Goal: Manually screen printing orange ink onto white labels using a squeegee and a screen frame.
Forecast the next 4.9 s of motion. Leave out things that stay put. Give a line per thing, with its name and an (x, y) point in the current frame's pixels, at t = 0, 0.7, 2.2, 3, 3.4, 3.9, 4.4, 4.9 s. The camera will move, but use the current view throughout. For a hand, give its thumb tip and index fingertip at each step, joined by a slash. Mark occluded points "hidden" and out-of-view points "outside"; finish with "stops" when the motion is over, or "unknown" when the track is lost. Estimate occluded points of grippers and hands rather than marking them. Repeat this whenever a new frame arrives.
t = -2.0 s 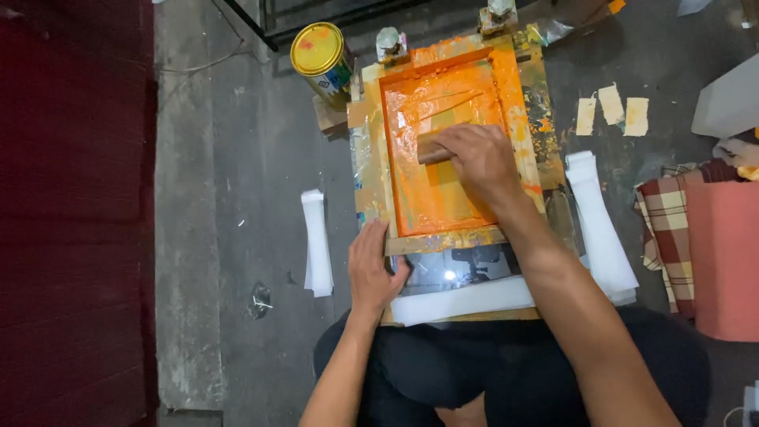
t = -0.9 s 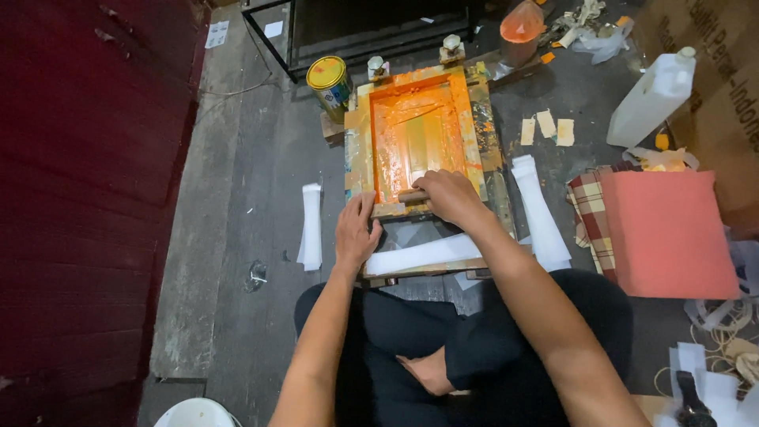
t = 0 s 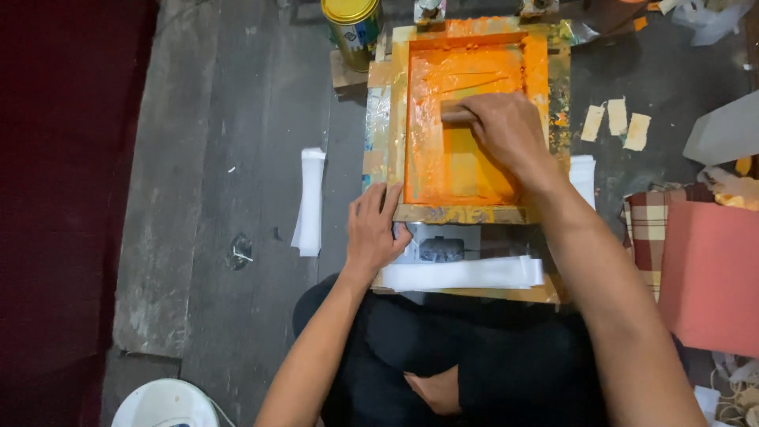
wooden squeegee: (464, 113) (467, 191) (468, 137) (474, 190) (473, 130) (468, 130) (466, 197) (471, 179)
left hand: (403, 227)/(402, 181) (411, 220)/(408, 177) (423, 219)/(406, 176) stops
right hand: (473, 119)/(460, 111) (481, 198)/(465, 182) (471, 144)/(463, 138) (491, 200)/(478, 188) (494, 149)/(479, 128) (484, 141)/(469, 126) (482, 205)/(465, 188) (489, 192)/(473, 174)

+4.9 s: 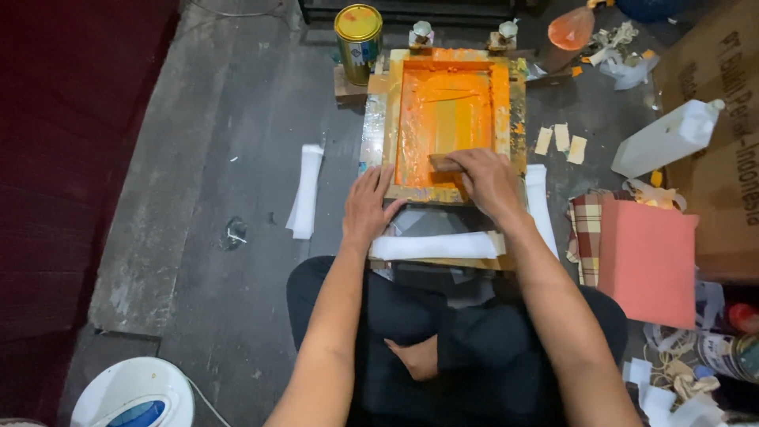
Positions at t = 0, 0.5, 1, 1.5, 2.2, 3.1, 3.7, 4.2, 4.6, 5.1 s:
wooden squeegee: (449, 163) (442, 111) (446, 169) (450, 186) (446, 111) (443, 183) (448, 148) (444, 115) (447, 158) (445, 181)
right hand: (464, 174)/(451, 159) (448, 116)/(440, 107) (456, 175)/(446, 163) (459, 195)/(451, 183) (452, 113)/(446, 104) (452, 187)/(450, 184) (463, 159)/(450, 142) (453, 123)/(443, 111) (461, 166)/(447, 151) (461, 191)/(446, 174)

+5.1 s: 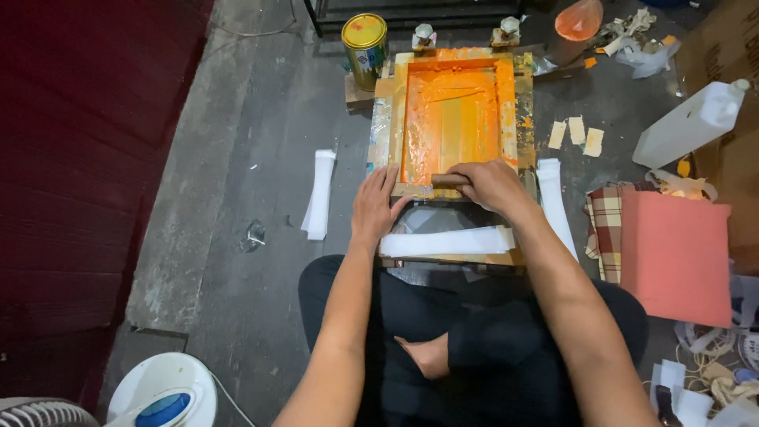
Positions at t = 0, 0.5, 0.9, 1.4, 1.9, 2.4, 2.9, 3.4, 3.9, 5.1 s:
wooden squeegee: (452, 180) (456, 144) (450, 110) (452, 153) (452, 180) (456, 156) (446, 112) (445, 165) (447, 180) (450, 167)
right hand: (467, 190)/(453, 174) (476, 157)/(459, 140) (463, 123)/(449, 104) (465, 163)/(453, 149) (465, 186)/(452, 172) (475, 167)/(460, 150) (461, 122)/(452, 104) (462, 176)/(448, 159) (461, 190)/(448, 173) (466, 176)/(454, 162)

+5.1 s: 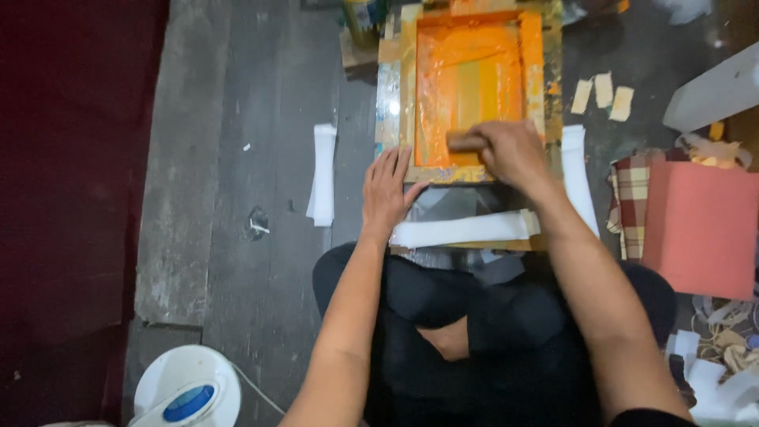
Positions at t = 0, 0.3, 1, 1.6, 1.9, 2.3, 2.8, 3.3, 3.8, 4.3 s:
wooden squeegee: (468, 141) (471, 162) (477, 120) (462, 87) (464, 124) (467, 159) (465, 154) (461, 73) (467, 131) (468, 157)
right hand: (487, 151)/(473, 136) (490, 168)/(477, 157) (496, 131)/(480, 116) (478, 97)/(466, 80) (481, 135)/(469, 120) (484, 165)/(475, 158) (480, 163)/(467, 151) (473, 85)/(459, 68) (481, 143)/(467, 125) (484, 165)/(471, 155)

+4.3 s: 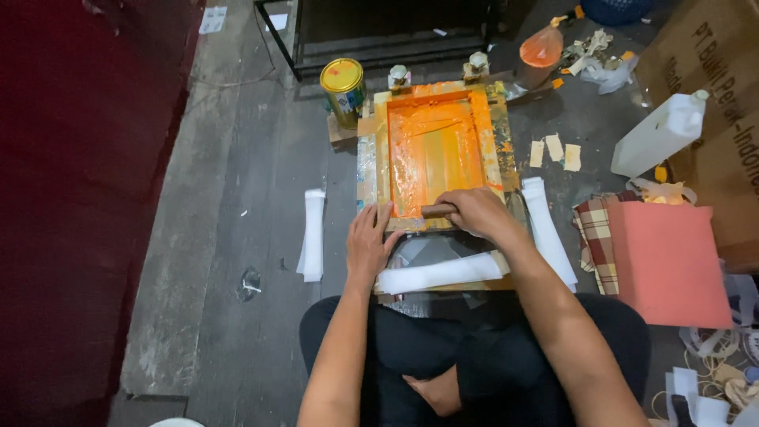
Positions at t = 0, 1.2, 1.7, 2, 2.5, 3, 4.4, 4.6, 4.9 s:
wooden squeegee: (440, 210) (432, 158) (438, 201) (438, 207) (436, 196) (425, 138) (435, 188) (425, 161) (419, 141)
right hand: (454, 216)/(443, 208) (441, 165)/(429, 155) (452, 207)/(438, 196) (452, 214)/(440, 204) (444, 205)/(429, 195) (434, 145)/(421, 133) (448, 194)/(436, 181) (440, 170)/(424, 156) (429, 144)/(417, 136)

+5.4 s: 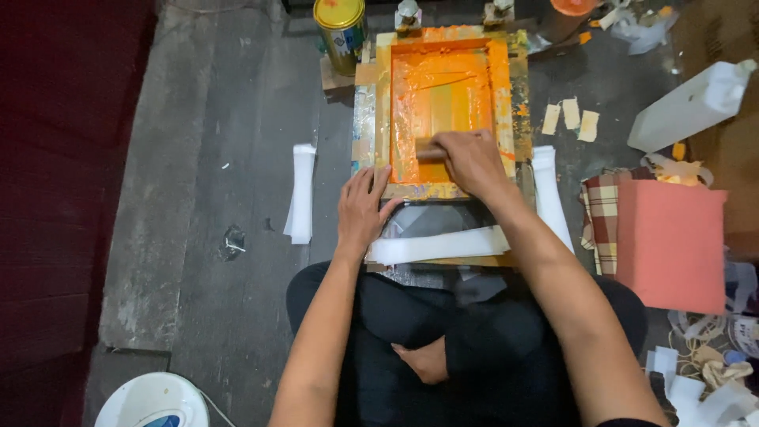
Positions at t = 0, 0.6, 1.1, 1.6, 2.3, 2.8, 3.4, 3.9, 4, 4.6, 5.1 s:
wooden squeegee: (436, 148) (445, 178) (452, 127) (440, 105) (446, 168) (443, 175) (434, 87) (439, 133) (440, 147) (443, 179) (443, 129)
right hand: (447, 154)/(434, 143) (463, 186)/(449, 173) (464, 143)/(452, 126) (450, 113)/(440, 95) (457, 174)/(445, 160) (455, 181)/(443, 169) (445, 97)/(432, 82) (448, 141)/(437, 129) (452, 155)/(440, 142) (458, 187)/(447, 173) (460, 143)/(450, 127)

